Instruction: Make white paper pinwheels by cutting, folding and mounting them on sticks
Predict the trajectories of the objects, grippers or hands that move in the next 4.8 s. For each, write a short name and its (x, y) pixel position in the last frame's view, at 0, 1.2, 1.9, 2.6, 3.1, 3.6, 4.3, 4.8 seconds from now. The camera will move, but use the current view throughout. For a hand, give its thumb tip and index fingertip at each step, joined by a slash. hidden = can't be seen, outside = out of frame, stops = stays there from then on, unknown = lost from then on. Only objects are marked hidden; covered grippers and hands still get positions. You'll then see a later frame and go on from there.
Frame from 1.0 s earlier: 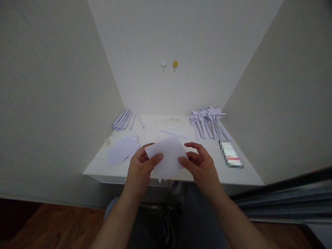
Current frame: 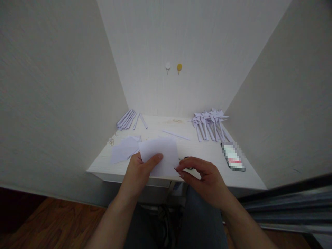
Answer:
white paper square with diagonal cuts: (160, 156) (162, 158) (163, 160) (168, 148) (168, 152) (166, 155) stops
left hand: (164, 153)/(163, 151) (167, 155)/(166, 156) (167, 158)/(165, 156) (170, 155)/(169, 153) stops
right hand: (180, 172)/(176, 170) (177, 171)/(177, 168) (178, 171)/(178, 169) (175, 166)/(179, 164) (186, 155)/(192, 153) (187, 159)/(185, 159) (183, 169)/(182, 171) (181, 168)/(180, 169)

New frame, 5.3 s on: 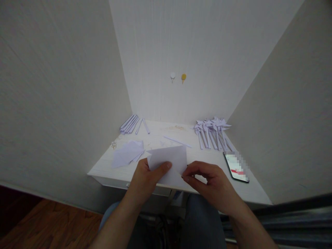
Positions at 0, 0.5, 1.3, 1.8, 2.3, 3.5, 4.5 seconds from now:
white paper square with diagonal cuts: (169, 165) (169, 165) (168, 156) (167, 166) (169, 165) (168, 164) (164, 164)
left hand: (172, 162)/(170, 161) (173, 162)/(170, 162) (172, 157)/(170, 154) (169, 165)/(170, 158) (173, 164)/(173, 160) (172, 163)/(170, 164) (168, 162)/(166, 163)
right hand: (184, 177)/(182, 179) (183, 176)/(181, 175) (176, 174)/(175, 173) (188, 177)/(179, 176) (185, 180)/(182, 181) (182, 176)/(184, 178) (176, 177)/(175, 178)

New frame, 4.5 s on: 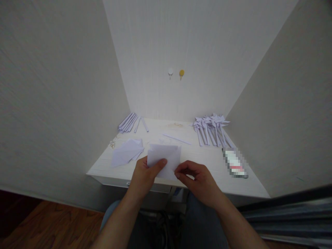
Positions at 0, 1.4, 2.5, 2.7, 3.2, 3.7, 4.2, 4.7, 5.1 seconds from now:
white paper square with diagonal cuts: (164, 161) (165, 160) (170, 105) (171, 96) (162, 93) stops
black-handled scissors: hidden hidden (191, 142) (195, 116) (191, 119) stops
right hand: (176, 174)/(175, 175) (177, 169)/(180, 165) (194, 144)/(194, 146) (191, 121)/(193, 121) (185, 124)/(193, 121) stops

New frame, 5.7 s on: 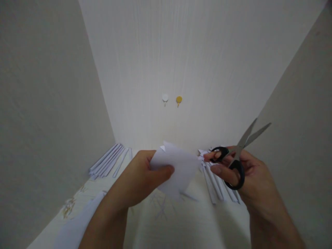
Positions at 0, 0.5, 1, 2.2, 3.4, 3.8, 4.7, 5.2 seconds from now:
white paper square with diagonal cuts: (174, 169) (180, 170) (181, 151) (149, 139) (148, 139) (171, 160) (182, 154) (176, 151)
black-handled scissors: (237, 151) (229, 156) (239, 153) (194, 176) (196, 175) (239, 145) (229, 152) (219, 154)
left hand: (173, 169)/(173, 172) (179, 165)/(178, 163) (186, 151)/(183, 142) (156, 139)/(146, 129) (154, 138)/(148, 126) (173, 158)/(171, 164) (176, 149)/(170, 141) (183, 151)/(180, 151)
right hand: (206, 165)/(211, 158) (205, 165)/(216, 161) (207, 156)/(218, 157) (184, 193)/(194, 189) (184, 192)/(201, 192) (211, 154)/(218, 150) (204, 160)/(216, 160) (195, 162)/(205, 162)

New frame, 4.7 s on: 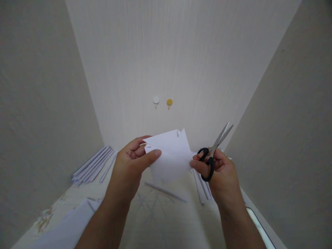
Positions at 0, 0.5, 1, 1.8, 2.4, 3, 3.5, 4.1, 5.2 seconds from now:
white paper square with diagonal cuts: (169, 155) (164, 152) (155, 150) (138, 145) (138, 146) (143, 147) (169, 178) (169, 157) (159, 153)
black-handled scissors: (212, 152) (203, 154) (191, 162) (181, 179) (183, 181) (183, 186) (212, 162) (215, 155) (202, 158)
left hand: (163, 151)/(158, 142) (170, 152)/(168, 153) unknown
right hand: (189, 161)/(201, 160) (181, 163)/(191, 162) (176, 179)/(185, 174) (174, 198)/(191, 193) (175, 197)/(193, 193) (177, 206)/(193, 198) (191, 173)/(197, 168) (190, 161)/(197, 159) (181, 173)/(190, 171)

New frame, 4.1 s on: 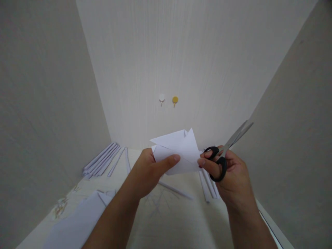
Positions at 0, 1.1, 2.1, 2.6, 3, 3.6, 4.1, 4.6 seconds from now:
white paper square with diagonal cuts: (176, 153) (166, 149) (147, 146) (148, 146) (147, 146) stops
black-handled scissors: (223, 152) (210, 155) (193, 180) stops
left hand: (182, 155)/(181, 152) (172, 147)/(169, 146) (152, 143)/(153, 137) (152, 143)/(151, 135) stops
right hand: (197, 158)/(204, 156) (188, 169)/(197, 168) (186, 199)/(188, 193) (186, 197)/(190, 192) (184, 198)/(191, 197) (185, 197)/(193, 197) (185, 196)/(200, 200) (186, 193)/(196, 194)

